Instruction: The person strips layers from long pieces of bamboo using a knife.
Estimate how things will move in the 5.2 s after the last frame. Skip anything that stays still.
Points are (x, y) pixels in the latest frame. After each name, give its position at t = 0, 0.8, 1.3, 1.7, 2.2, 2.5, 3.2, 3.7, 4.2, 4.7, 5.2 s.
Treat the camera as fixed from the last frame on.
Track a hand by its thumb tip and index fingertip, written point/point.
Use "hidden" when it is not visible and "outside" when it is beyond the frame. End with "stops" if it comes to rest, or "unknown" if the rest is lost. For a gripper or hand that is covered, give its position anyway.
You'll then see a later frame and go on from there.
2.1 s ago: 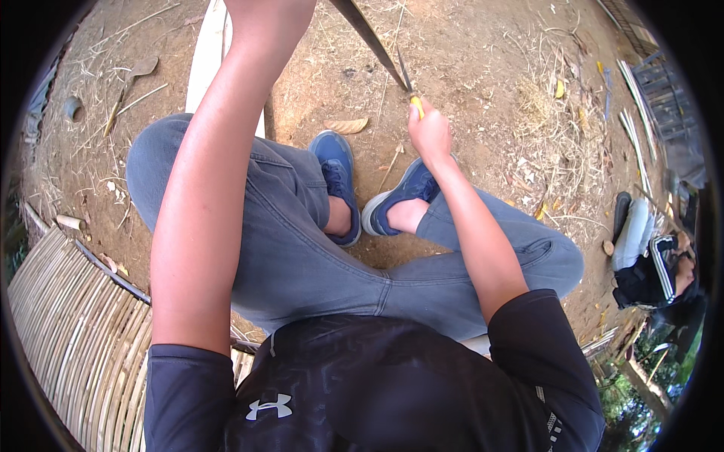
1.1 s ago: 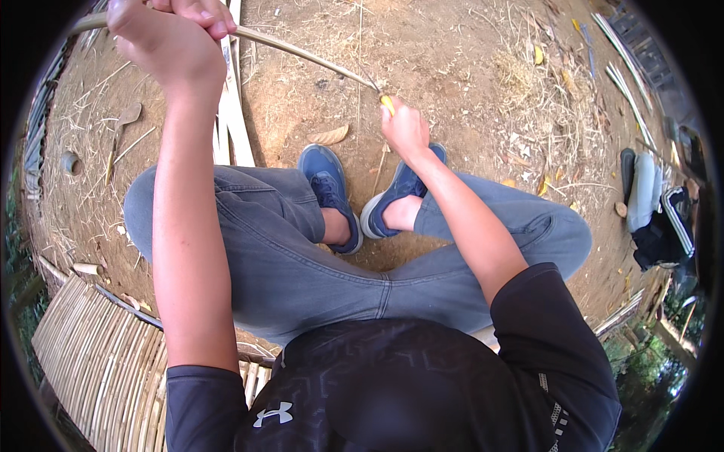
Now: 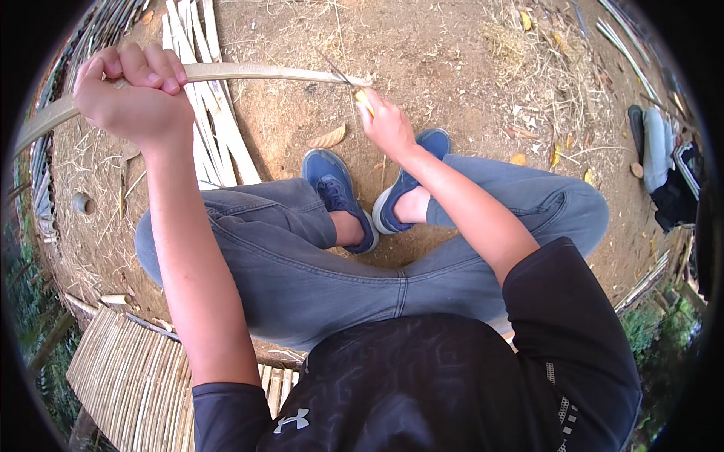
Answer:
long bamboo strip with dark skin: (206, 71) (210, 64) (205, 66) (197, 77) (190, 76) (189, 67) (191, 68) (185, 72) (175, 80) (182, 71) (184, 69)
yellow-handled knife: (355, 90) (388, 104) (389, 106) (355, 89) (356, 85) (370, 88) (376, 93) (348, 83) (334, 86) (337, 84) (386, 94)
left hand: (109, 56)/(123, 67) (101, 61)/(117, 69) (102, 61)/(118, 68) (100, 70)/(114, 76) (83, 70)/(104, 79) (80, 57)/(91, 74) (81, 61)/(93, 73) (78, 65)/(89, 74) (80, 77)/(86, 87) (78, 68)/(83, 77) (78, 67)/(90, 76)
right hand: (374, 110)/(380, 104) (377, 113)/(384, 108) (384, 116)/(391, 116) (373, 110)/(379, 110) (364, 100)/(372, 97) (369, 102)/(376, 100) (377, 107)/(382, 106) (358, 102)/(363, 106) (346, 105)/(352, 108) (354, 106)/(357, 111) (386, 106)/(395, 108)

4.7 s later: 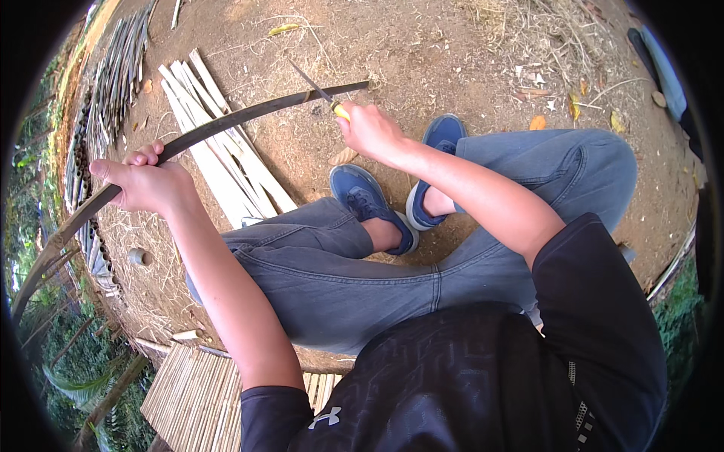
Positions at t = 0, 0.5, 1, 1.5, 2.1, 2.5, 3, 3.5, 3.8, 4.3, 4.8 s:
long bamboo strip with dark skin: (187, 140) (186, 139) (191, 146) (196, 154) stops
yellow-handled knife: (334, 103) (386, 96) (343, 99) (331, 115) (322, 111) (326, 112) (344, 109) (347, 105) (333, 116) (348, 110) (361, 110)
left hand: (96, 165)/(104, 167) (96, 167)/(110, 165) (119, 154)/(123, 165) (114, 182)/(137, 184) (117, 185)/(139, 189) (111, 184)/(136, 187) stops
right hand: (355, 118)/(362, 121) (390, 108)/(400, 106) (349, 107)/(362, 109) (336, 125)/(351, 126) (330, 124)/(343, 124) (340, 124)/(351, 124) (342, 122)/(353, 124) (345, 124)/(356, 124) (352, 136)/(354, 126) (359, 129)/(360, 123) (367, 125)/(368, 118)

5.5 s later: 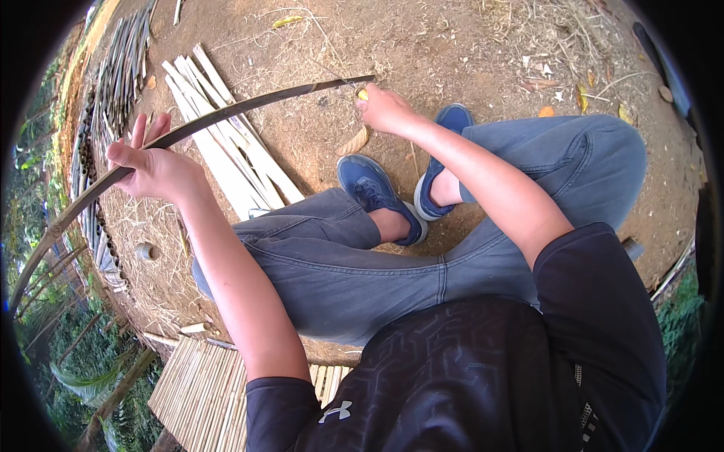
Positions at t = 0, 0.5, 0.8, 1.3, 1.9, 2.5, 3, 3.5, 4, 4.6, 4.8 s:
long bamboo strip with dark skin: (190, 128) (196, 130) (199, 129) (197, 127) (194, 125) (166, 162) (167, 159) (171, 158) (233, 122) (210, 120) (208, 126)
yellow-handled knife: (358, 90) (358, 89) (373, 86) (370, 82) (382, 80) (317, 93) (377, 95) (440, 70) (481, 70) (490, 57) (487, 57)
left hand: (108, 148)/(119, 146) (127, 147)/(130, 153) (131, 145)/(129, 154) (131, 142)/(128, 151) (128, 140)/(124, 151) (133, 152)/(142, 161) (130, 149)/(149, 157) (107, 165)/(127, 166) (105, 193)/(127, 183) (109, 190)/(126, 179) (108, 198)/(127, 181)
right hand: (359, 101)/(371, 95) (375, 104)/(373, 95) (385, 100)/(383, 92) (392, 96)/(392, 93) (389, 98)/(390, 94) (347, 108)/(344, 95) (391, 115)/(393, 104) (437, 94)/(442, 96) (453, 55)/(451, 61) (470, 31)/(465, 37) (465, 36)/(463, 37)

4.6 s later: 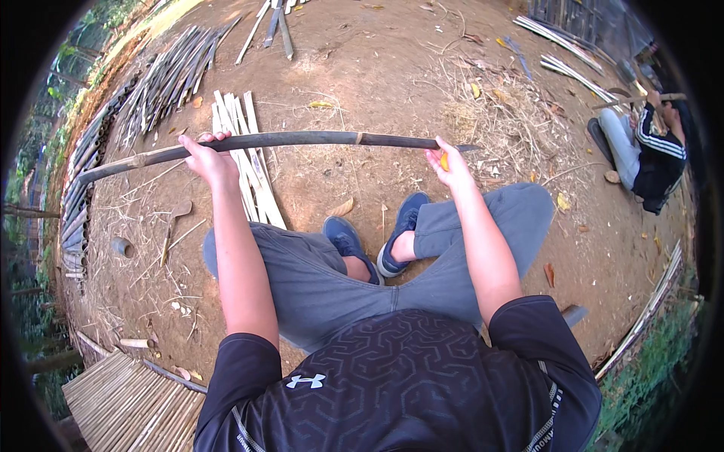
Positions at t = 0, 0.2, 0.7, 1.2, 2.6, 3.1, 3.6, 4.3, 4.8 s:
long bamboo strip with dark skin: (269, 139) (267, 142) (263, 153) (267, 159) (274, 166) (263, 163) (248, 158) (235, 156) (233, 156)
yellow-handled knife: (448, 155) (446, 155) (460, 136) (384, 152) (381, 157) (387, 149) (386, 169) stops
left hand: (182, 137)/(195, 141) (179, 141)/(196, 142) (182, 140)/(193, 145) (195, 130)/(206, 139) (206, 128)/(210, 137) (196, 131)/(199, 140) (184, 137)/(188, 143) (171, 147)/(180, 148) (170, 148)/(178, 151)
right hand: (438, 136)/(434, 140) (434, 139)/(433, 141) (428, 145)/(440, 144) (378, 187)/(382, 173) (380, 197)/(379, 178) (378, 174)/(384, 166) (390, 172)/(393, 175) stops

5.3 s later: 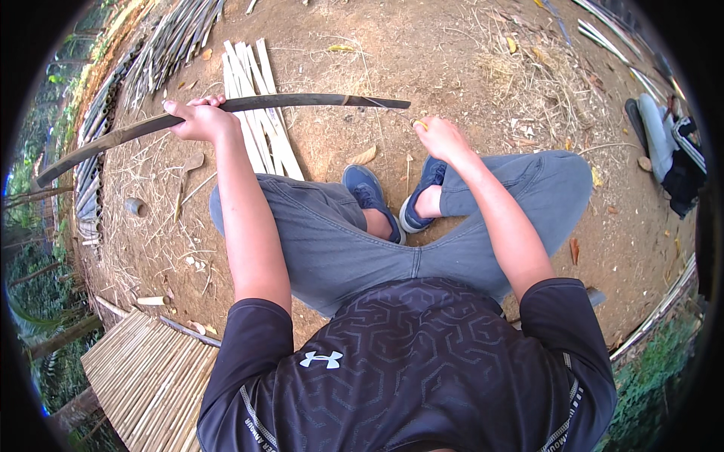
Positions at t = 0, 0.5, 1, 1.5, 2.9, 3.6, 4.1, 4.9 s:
long bamboo strip with dark skin: (240, 104) (240, 103) (247, 92) (254, 92) (252, 92) stops
yellow-handled knife: (414, 120) (414, 120) (400, 130) (401, 127) (383, 120) (370, 113) (365, 116) (361, 116)
left hand: (168, 104)/(176, 105) (169, 105)/(182, 105) (216, 76)/(242, 88) (217, 76)/(235, 86) (225, 77)/(233, 82) (216, 75)/(231, 83) stops
right hand: (419, 124)/(424, 130) (417, 125)/(423, 131) (402, 133)/(411, 139) (401, 129)/(410, 135) (385, 121)/(385, 133) (372, 113)/(372, 126) (367, 119)/(366, 136) (362, 124)/(367, 138)

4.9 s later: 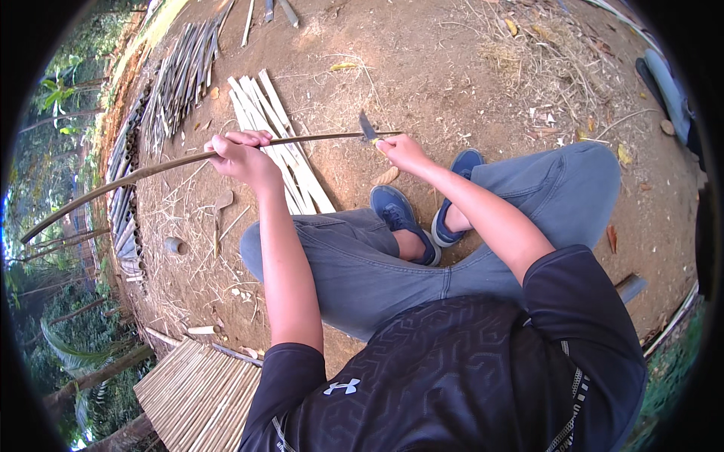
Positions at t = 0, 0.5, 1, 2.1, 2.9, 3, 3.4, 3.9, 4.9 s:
long bamboo strip with dark skin: (251, 146) (248, 151) (258, 154) (271, 150) (250, 149) (248, 151) (257, 151) (269, 152) (268, 95)
yellow-handled knife: (374, 140) (423, 110) (431, 132) (396, 123) (444, 100) (443, 100) (425, 87) (443, 82) (439, 75)
left hand: (217, 137)/(235, 144) (215, 145)/(229, 147) (188, 177)/(215, 155) (201, 165)/(219, 162) (191, 155)/(222, 149) (190, 157)/(221, 151) (180, 178)/(205, 168) (190, 178)/(209, 168) (220, 130)/(224, 123)
right hand: (377, 149)/(385, 162) (424, 121)/(429, 122) (435, 146)/(440, 136) (399, 125)/(404, 131) (437, 109)/(440, 119) (432, 113)/(439, 118) (417, 121)/(423, 104) (436, 115)/(440, 96) (428, 114)/(437, 89)

